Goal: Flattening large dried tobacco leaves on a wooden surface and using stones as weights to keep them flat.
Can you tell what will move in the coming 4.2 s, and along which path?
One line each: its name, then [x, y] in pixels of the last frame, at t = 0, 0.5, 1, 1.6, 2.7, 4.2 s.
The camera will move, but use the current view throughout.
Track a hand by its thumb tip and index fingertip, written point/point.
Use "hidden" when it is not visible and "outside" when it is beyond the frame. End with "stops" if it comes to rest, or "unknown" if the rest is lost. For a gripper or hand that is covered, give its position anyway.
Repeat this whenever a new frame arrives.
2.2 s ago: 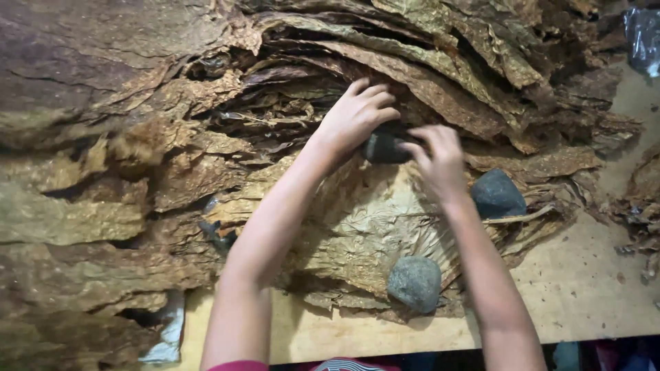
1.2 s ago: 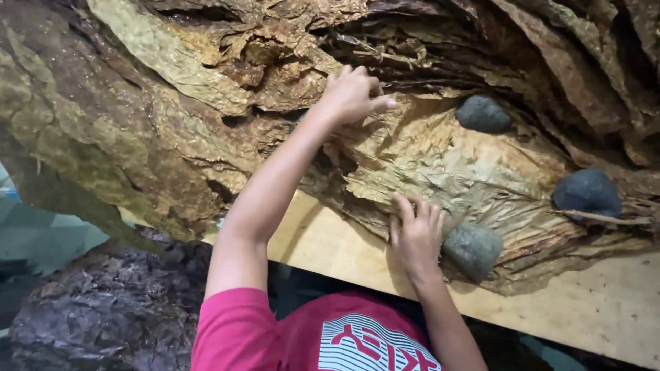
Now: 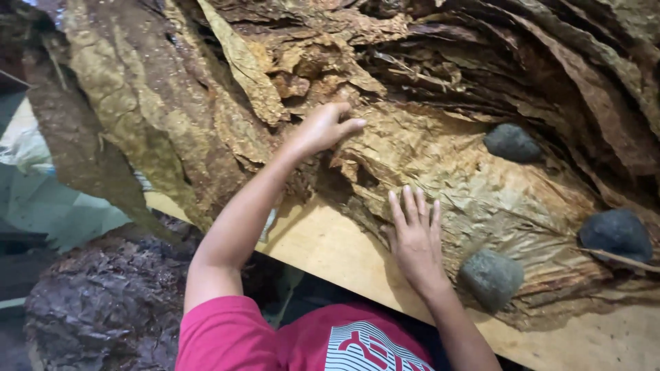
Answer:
broad golden tobacco leaf: [469, 201] [466, 195] [488, 203] [495, 198] [477, 201] [469, 202]
left hand: [367, 127]/[352, 126] [357, 112]/[349, 108] [455, 130]/[432, 112] [482, 117]/[468, 115] [456, 125]/[431, 115] [411, 118]/[399, 113]
right hand: [384, 228]/[391, 195] [382, 231]/[374, 210] [385, 227]/[389, 211] [391, 218]/[403, 196] [392, 260]/[411, 233] [375, 251]/[388, 225]

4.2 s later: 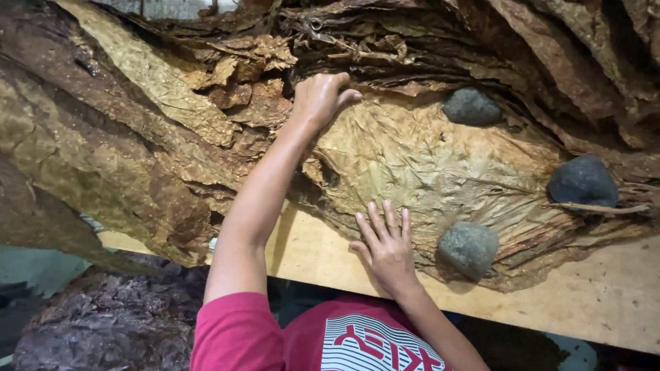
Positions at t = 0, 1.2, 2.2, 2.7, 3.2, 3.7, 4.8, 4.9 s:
dark cube-shaped stone: hidden [308, 153] [229, 107] [333, 145] [341, 144] [331, 143] stops
broad golden tobacco leaf: [433, 175] [440, 175] [440, 175] [440, 175] [440, 175] [447, 172] [437, 172] [437, 173]
left hand: [362, 99]/[348, 96] [322, 167]/[316, 131] [261, 136]/[198, 85] [337, 185]/[326, 116] [350, 175]/[340, 113] [406, 84]/[403, 84] [406, 103]/[392, 100] [406, 102]/[391, 99]
right hand: [348, 244]/[356, 216] [412, 165]/[417, 154] [344, 197]/[326, 171] [336, 200]/[333, 181] [356, 198]/[344, 184] [396, 229]/[391, 221] [401, 233]/[382, 218] [400, 234]/[382, 220]

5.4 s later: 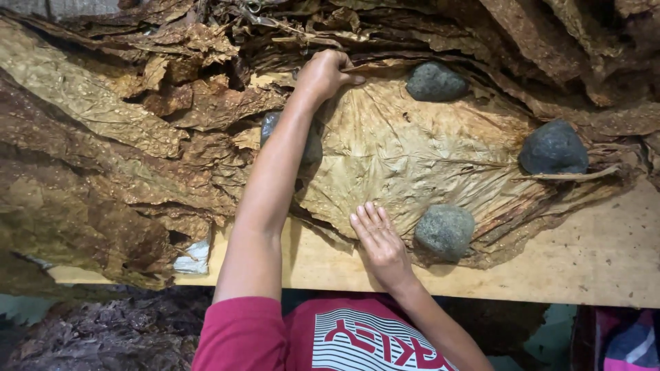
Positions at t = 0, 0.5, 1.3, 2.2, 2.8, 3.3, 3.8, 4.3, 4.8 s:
left hand: [366, 81]/[351, 84] [350, 51]/[349, 50] [410, 140]/[400, 103] [364, 200]/[356, 160] [355, 225]/[326, 184] [280, 195]/[264, 181] [257, 187]/[251, 178] [296, 167]/[281, 148] [345, 148]/[341, 124]
right hand: [373, 230]/[353, 218] [371, 233]/[353, 218] [360, 238]/[350, 219] [358, 200]/[376, 166] [337, 204]/[360, 158] [315, 220]/[326, 176] [307, 225]/[305, 194] [304, 237]/[302, 204] [346, 192]/[363, 153]

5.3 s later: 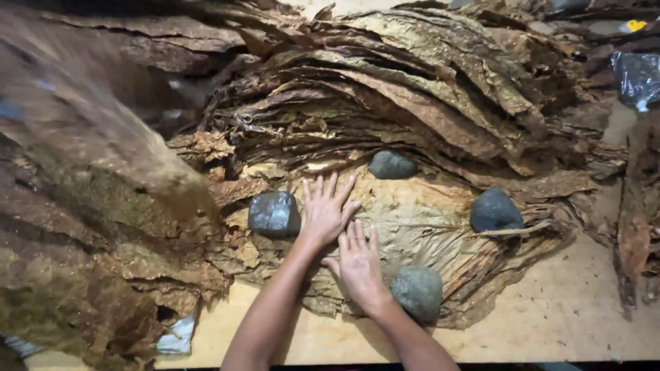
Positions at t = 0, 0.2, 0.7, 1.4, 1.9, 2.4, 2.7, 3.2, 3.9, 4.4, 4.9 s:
narrow tan tobacco leaf: [402, 103] [402, 103] [402, 103] [402, 94] [390, 91] [388, 128] [364, 83] [349, 164] [352, 238] [419, 242] [393, 160]
long dark brown tobacco leaf: hidden hidden hidden hidden hidden hidden [157, 5] [106, 49] [60, 322] [81, 271] [181, 240]
left hand: [361, 204]/[354, 180] [360, 201]/[355, 177] [357, 204]/[353, 183] [357, 202]/[353, 186] [355, 200]/[350, 184] [311, 93]/[331, 75] outside/[74, 24] outside [39, 324]/[46, 299] [158, 268]/[158, 257] [212, 251]/[228, 255]
right hand: [321, 263]/[340, 229] [321, 261]/[340, 230] [332, 279]/[336, 246] [435, 122]/[445, 119] [445, 114]/[449, 115] [431, 196]/[432, 196] [443, 276]/[446, 273] [425, 285]/[427, 282] [327, 249]/[321, 254] [440, 236]/[432, 209] [390, 217]/[377, 195]

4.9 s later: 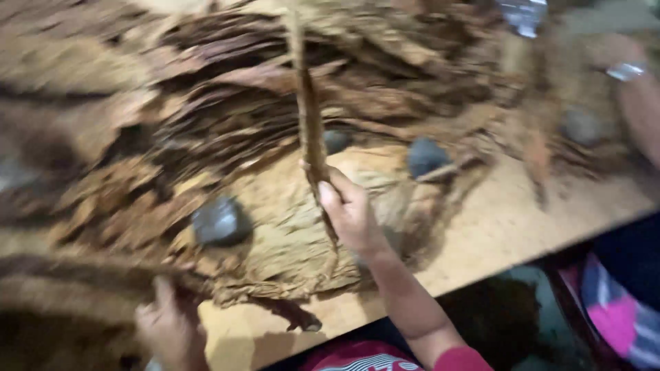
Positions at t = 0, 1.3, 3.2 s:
narrow tan tobacco leaf: [311, 129] [366, 132] hidden
long dark brown tobacco leaf: [124, 276] [339, 174] [340, 206]
left hand: [163, 277]/[183, 274] [324, 201]/[320, 176] [333, 282]/[329, 251]
right hand: [325, 183]/[308, 167] [355, 230]/[380, 187] [536, 94]/[538, 118]

